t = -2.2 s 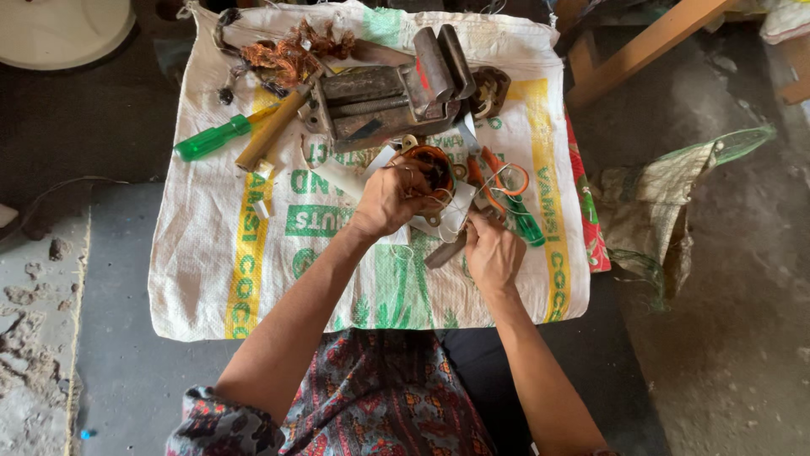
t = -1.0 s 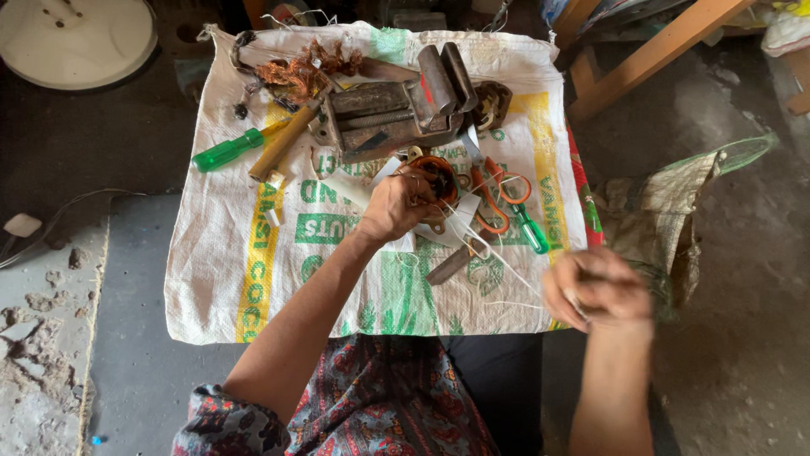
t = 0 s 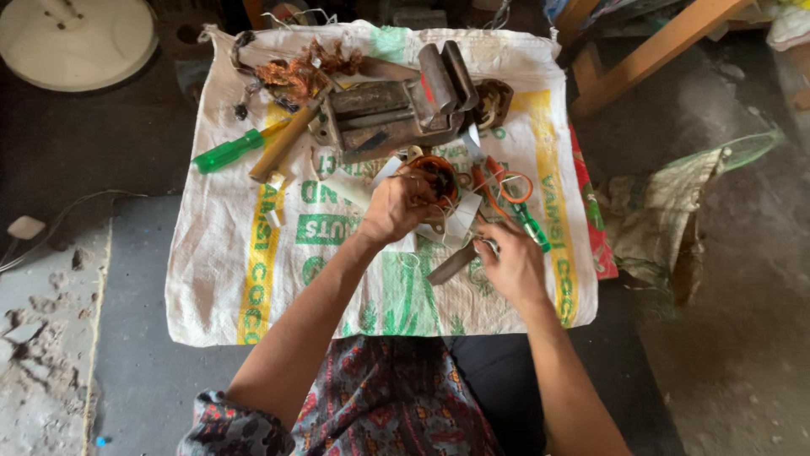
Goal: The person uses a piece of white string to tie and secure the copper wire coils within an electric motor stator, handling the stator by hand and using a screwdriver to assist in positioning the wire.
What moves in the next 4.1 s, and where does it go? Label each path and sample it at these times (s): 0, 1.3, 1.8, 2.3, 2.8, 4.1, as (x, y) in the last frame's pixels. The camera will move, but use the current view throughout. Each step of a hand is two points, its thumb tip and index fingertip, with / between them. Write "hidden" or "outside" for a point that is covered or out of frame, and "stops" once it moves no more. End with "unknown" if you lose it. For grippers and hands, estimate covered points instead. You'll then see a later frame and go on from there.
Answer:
white string: (471, 231) (479, 274) (486, 249) (482, 239) (480, 224) (489, 211)
right hand: (478, 245)/(479, 229) (539, 370)/(552, 365) (534, 232)/(540, 223) (508, 187)/(500, 151) (493, 178)/(489, 163) (529, 182)/(532, 180)

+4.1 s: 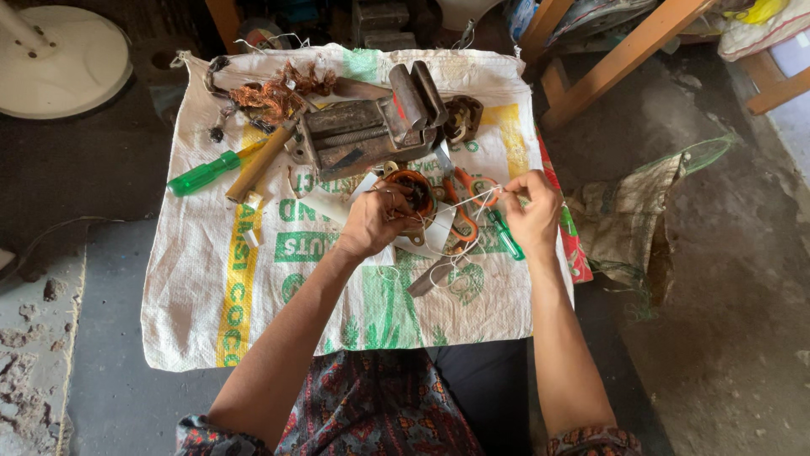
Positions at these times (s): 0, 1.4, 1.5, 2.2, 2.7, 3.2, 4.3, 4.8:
white string: (468, 222) (454, 238) (451, 235) (453, 250) (486, 230) (516, 215) (445, 228) (439, 216)
right hand: (505, 192)/(508, 190) (462, 232)/(465, 218) (454, 228)/(452, 209) (458, 267)/(462, 263) (523, 244)/(524, 244) (596, 213)/(597, 216) (444, 224)/(451, 214) (442, 217)/(446, 218)

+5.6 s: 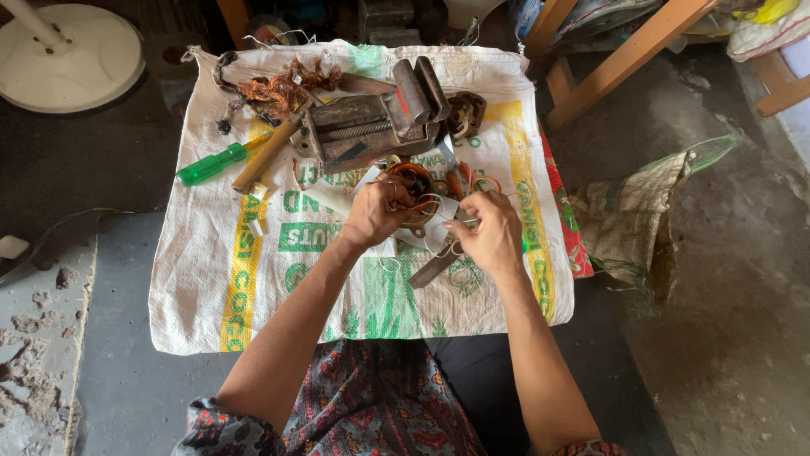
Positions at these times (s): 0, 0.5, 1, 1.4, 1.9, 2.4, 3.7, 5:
white string: (445, 224) (452, 221) (450, 228) (448, 230) (443, 228) (432, 239) (449, 196) (434, 233)
right hand: (449, 222)/(461, 208) (465, 209)/(464, 213) (471, 197)/(467, 207) (461, 206)/(451, 213) (461, 228)/(457, 198) (436, 239)/(445, 238) (498, 151)/(495, 132) (457, 322)/(468, 304)

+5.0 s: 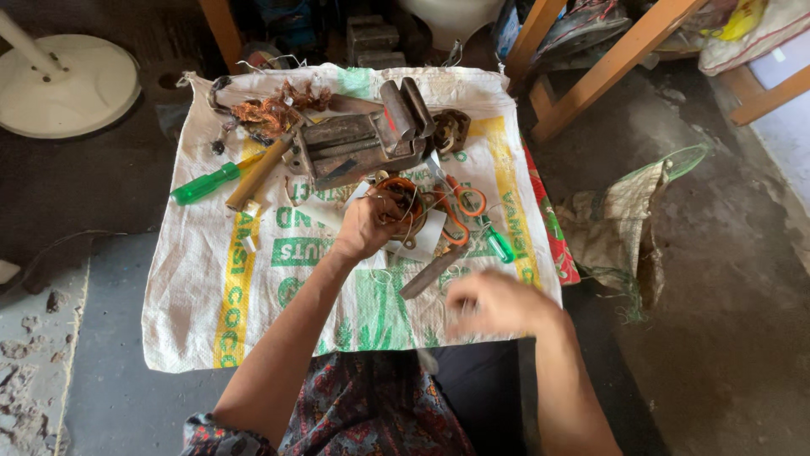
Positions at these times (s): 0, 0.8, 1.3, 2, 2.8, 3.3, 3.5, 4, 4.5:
white string: (424, 247) (406, 235) (432, 207) (427, 207) (431, 209) (441, 218) (443, 224) (409, 235) (403, 252)
right hand: (449, 333)/(459, 315) (443, 176)/(441, 173) (459, 159)/(456, 164) (470, 197)/(462, 194) (468, 189)/(462, 184) (492, 229)/(489, 225) (489, 232)/(486, 228) (458, 199)/(460, 178) (390, 264)/(406, 277)

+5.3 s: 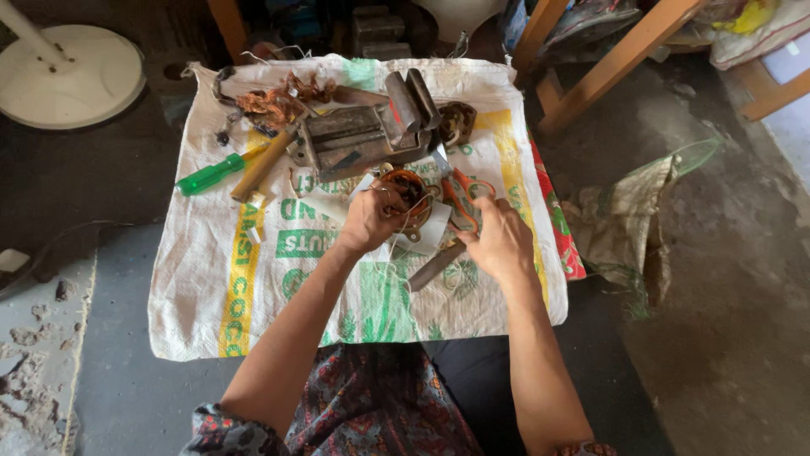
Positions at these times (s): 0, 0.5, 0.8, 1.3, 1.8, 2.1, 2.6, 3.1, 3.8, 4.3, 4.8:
white string: (402, 241) (394, 251) (404, 265) (417, 254) (405, 263) (405, 260) (400, 269) (398, 264) (406, 262) (423, 253) (402, 268)
right hand: (454, 227)/(470, 212) (393, 239)/(399, 240) (397, 292)/(416, 310) (451, 259)/(465, 250) (428, 204)/(424, 201) (433, 223)/(430, 221) (399, 249)/(421, 244) (393, 246)/(416, 243) (402, 264)/(410, 274) (452, 205)/(453, 215) (417, 228)/(418, 228)

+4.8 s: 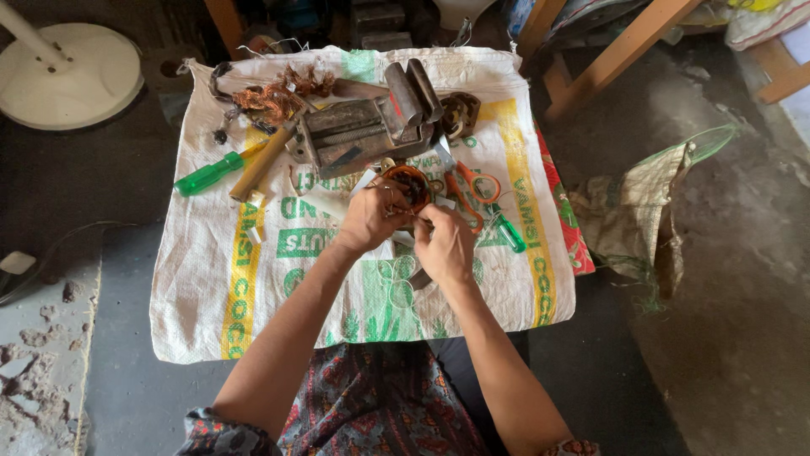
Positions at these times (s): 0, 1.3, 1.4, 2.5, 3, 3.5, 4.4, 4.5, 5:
white string: (405, 263) (408, 262) (403, 262) (406, 274) (424, 261) (423, 267) stops
left hand: (411, 218)/(405, 209) (406, 216)/(407, 202) (407, 218)/(407, 205) (415, 219)/(406, 205) (417, 231)/(415, 208) (393, 188)/(382, 175) (395, 177)/(406, 168) (393, 219)/(405, 195) (398, 217)/(394, 212)
right hand: (420, 222)/(421, 222) (417, 215)/(421, 218) (419, 222)/(422, 228) (426, 202)/(429, 199) (424, 205)/(430, 202) (419, 205)/(427, 200) (409, 208)/(418, 202) (408, 207)/(417, 201) (417, 212)/(416, 202)

